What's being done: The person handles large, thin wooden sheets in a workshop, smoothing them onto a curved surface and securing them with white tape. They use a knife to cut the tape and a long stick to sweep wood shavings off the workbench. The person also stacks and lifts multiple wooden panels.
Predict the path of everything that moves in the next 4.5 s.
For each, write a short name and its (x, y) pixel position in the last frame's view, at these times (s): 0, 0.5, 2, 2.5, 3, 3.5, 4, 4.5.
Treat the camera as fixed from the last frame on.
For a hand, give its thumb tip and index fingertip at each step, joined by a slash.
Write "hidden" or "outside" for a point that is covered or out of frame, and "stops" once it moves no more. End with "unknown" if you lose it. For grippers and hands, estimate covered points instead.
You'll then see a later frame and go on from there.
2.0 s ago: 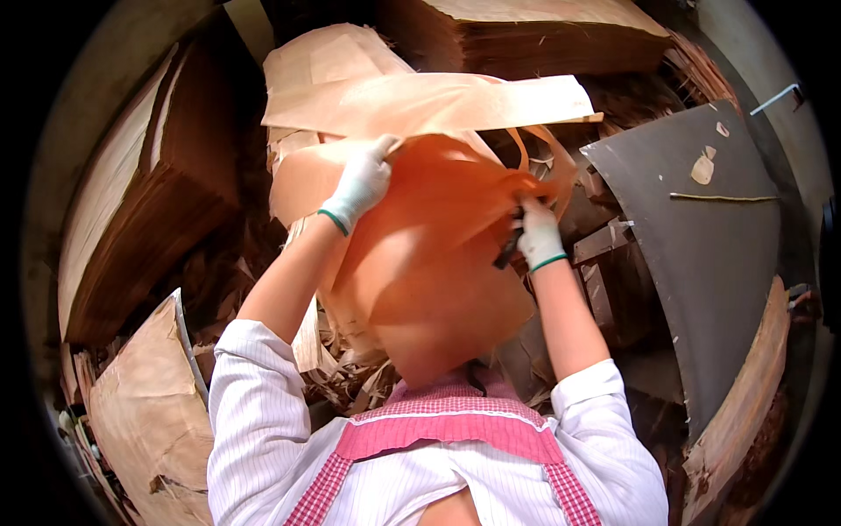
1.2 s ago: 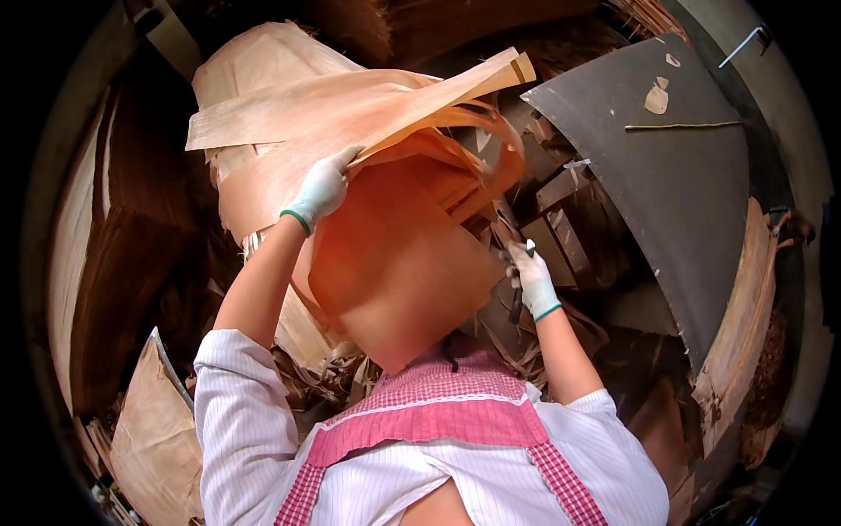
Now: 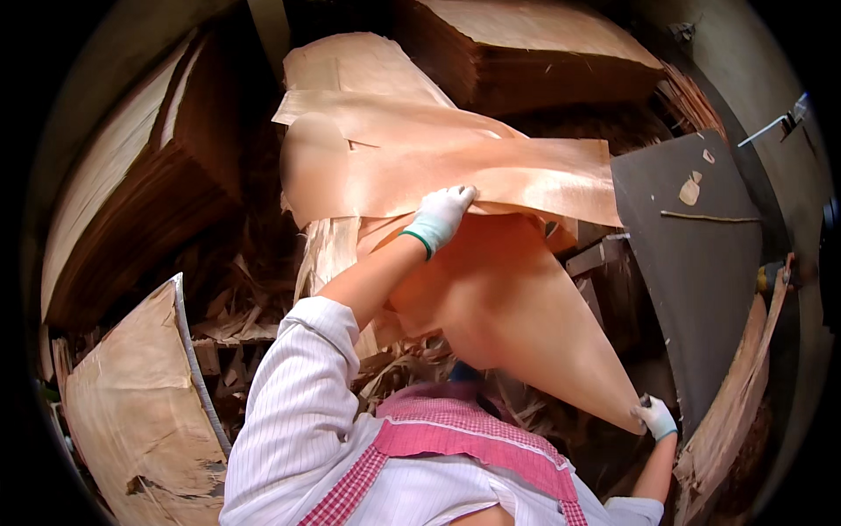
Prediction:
small black knife: (645, 401) hidden hidden hidden hidden hidden hidden (172, 499)
long wide pinkish veneer sheet: (513, 302) (546, 328) outside hidden hidden hidden hidden outside
ragged-ended veneer offcut sheet: (447, 178) (453, 205) hidden hidden hidden hidden hidden hidden
left hand: (459, 202)/(470, 192) (457, 264)/(467, 237) outside outside unknown
right hand: (635, 409)/(639, 411) (683, 492)/(688, 488) unknown

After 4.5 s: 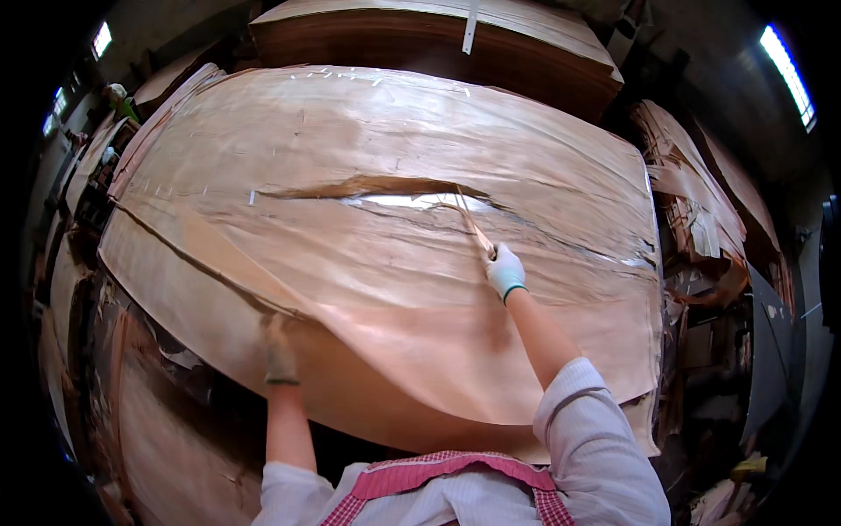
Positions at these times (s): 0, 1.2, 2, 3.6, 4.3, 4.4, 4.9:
small black knife: (493, 254) (570, 244) hidden (610, 396) (637, 273) (642, 264) (669, 255)
long wide pinkish veneer sheet: (440, 352) (434, 340) (434, 340) (427, 372) (483, 260) (486, 247) (536, 168)
narrow torn veneer sliver: (476, 229) (526, 217) (715, 325) hidden hidden hidden hidden
left hand: (279, 316)/(283, 308) (387, 197)/(388, 195) (436, 184)/(436, 171) (362, 432)/(382, 437) (281, 201)/(276, 200) (286, 178)/(281, 180) (316, 116)/(313, 120)
right hand: (482, 256)/(496, 250) (565, 224)/(559, 221) (692, 382)/(684, 387) (630, 363)/(629, 363) (668, 224)/(669, 231) (671, 215)/(670, 220) (687, 203)/(689, 206)

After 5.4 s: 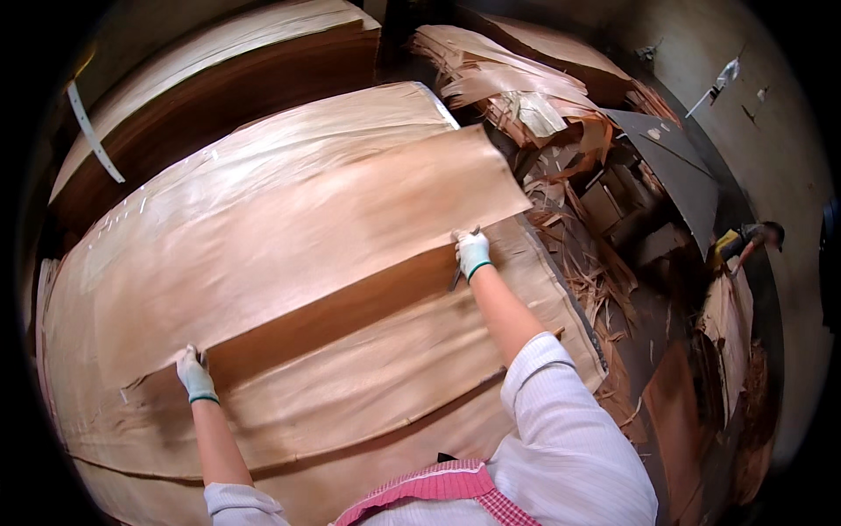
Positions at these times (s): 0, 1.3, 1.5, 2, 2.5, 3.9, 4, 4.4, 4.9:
small black knife: (457, 274) (436, 259) (324, 270) (374, 283) (377, 276) (216, 350) (218, 347) (312, 308) (416, 271)
long wide pinkish veneer sheet: (322, 250) (324, 260) (294, 277) (305, 237) (303, 229) (318, 254) stops
left hand: (188, 343)/(189, 346) (202, 349)/(203, 354) (205, 355)/(206, 359) (206, 342)/(211, 347) (194, 371)/(190, 369) (153, 358)/(148, 350) (181, 343)/(170, 331) (261, 310)/(249, 295) (338, 286)/(329, 268)
right hand: (453, 229)/(456, 232) (428, 225)/(435, 228) (319, 276)/(328, 274) (334, 277)/(341, 272) (331, 274)/(341, 271) (221, 349)/(228, 344) (224, 348)/(230, 343) (321, 307)/(327, 303) (431, 267)/(431, 266)

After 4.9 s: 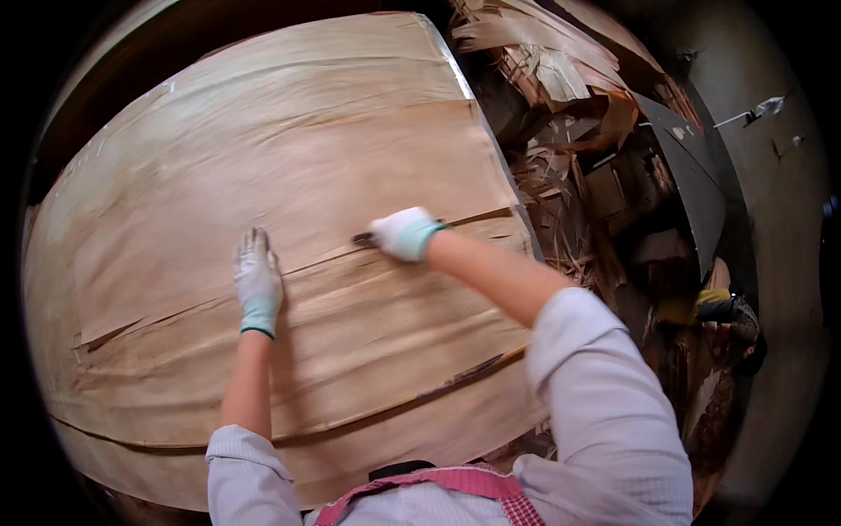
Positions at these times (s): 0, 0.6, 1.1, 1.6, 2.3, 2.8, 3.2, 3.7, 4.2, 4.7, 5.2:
small black knife: (365, 239) (396, 192) (373, 221) (105, 271) (99, 298) (113, 255) (151, 212) (222, 171) (311, 140) (461, 116) (307, 182)
left hand: (268, 251)/(259, 228) (273, 251)/(266, 229) (117, 297)/(109, 291) (97, 338)/(77, 330) (93, 334)/(88, 323) (91, 296)/(89, 282) (99, 281)/(97, 263) (177, 204)/(172, 189) (237, 177)/(230, 161) (229, 182)/(223, 165) (240, 166)/(239, 156)
right hand: (383, 237)/(386, 234) (404, 193)/(404, 188) (354, 217)/(370, 221) (107, 273)/(111, 264) (102, 293)/(101, 288) (115, 252)/(120, 244) (155, 211)/(165, 205) (236, 167)/(243, 165) (320, 140)/(327, 139) (468, 118)/(468, 116) (326, 180)/(327, 168)

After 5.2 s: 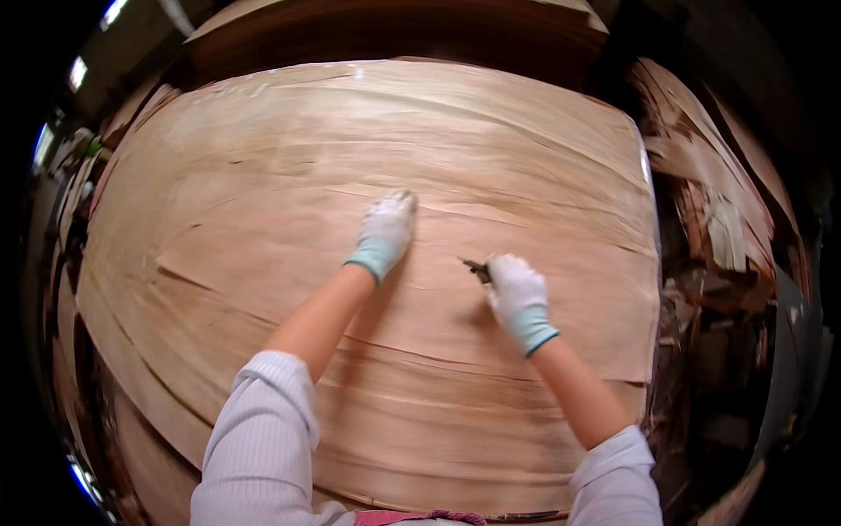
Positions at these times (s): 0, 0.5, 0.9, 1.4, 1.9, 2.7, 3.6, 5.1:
small black knife: (478, 271) (472, 270) (473, 265) (465, 250) (262, 302) (230, 449) outside (234, 310)
long thin veneer trimming: (453, 204) (422, 198) (199, 176) (141, 513) (150, 424) hidden hidden hidden
long thin veneer trimming: hidden hidden hidden hidden (315, 336) (254, 406) hidden hidden
white paper tape strip: (135, 49) (135, 49) (135, 49) (135, 49) (135, 49) (135, 49) (135, 49) (97, 175)
left hand: (412, 209)/(414, 197) (392, 181)/(394, 180) (164, 144)/(168, 128) outside (180, 464)/(181, 459) (148, 412)/(147, 403) (163, 387)/(163, 372) unknown
right hand: (498, 279)/(506, 268) (476, 284)/(484, 273) (478, 278)/(487, 265) (465, 256)/(473, 258) (261, 310)/(267, 297) (240, 445)/(234, 437) outside (223, 299)/(231, 300)

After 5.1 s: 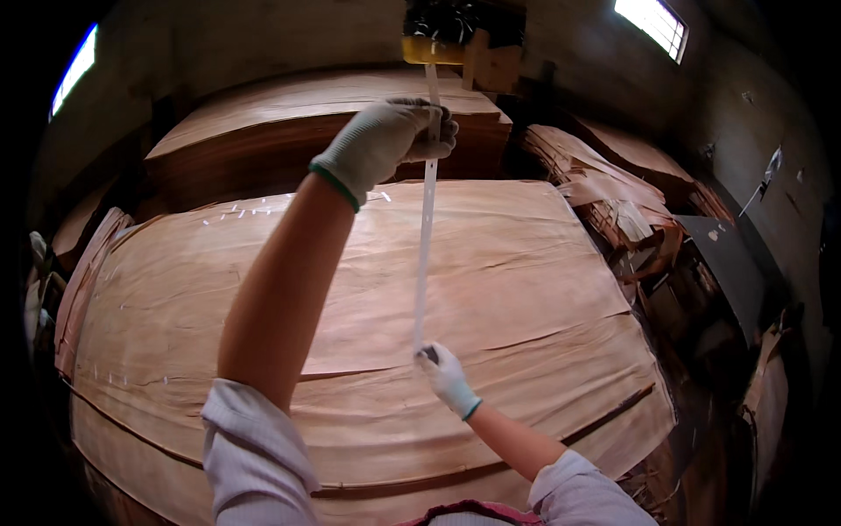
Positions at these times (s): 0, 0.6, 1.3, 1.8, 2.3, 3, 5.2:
small black knife: (431, 355) (430, 338) (330, 382) (322, 450) (327, 429) (395, 417) (599, 456)
white paper tape strip: (426, 230) (412, 385) (241, 374) (248, 427) (270, 400) (360, 391) (624, 460)
left hand: (435, 115)/(443, 124) (417, 203)/(430, 187) (229, 328)/(235, 314) (235, 390)/(238, 392) (258, 366)/(250, 360) (370, 343)/(351, 320) (574, 456)/(574, 443)
right hand: (418, 351)/(420, 352) (412, 317)/(401, 309) (297, 381)/(300, 368) (292, 438)/(297, 446) (302, 418)/(307, 424) (379, 402)/(382, 407) (580, 458)/(582, 447)

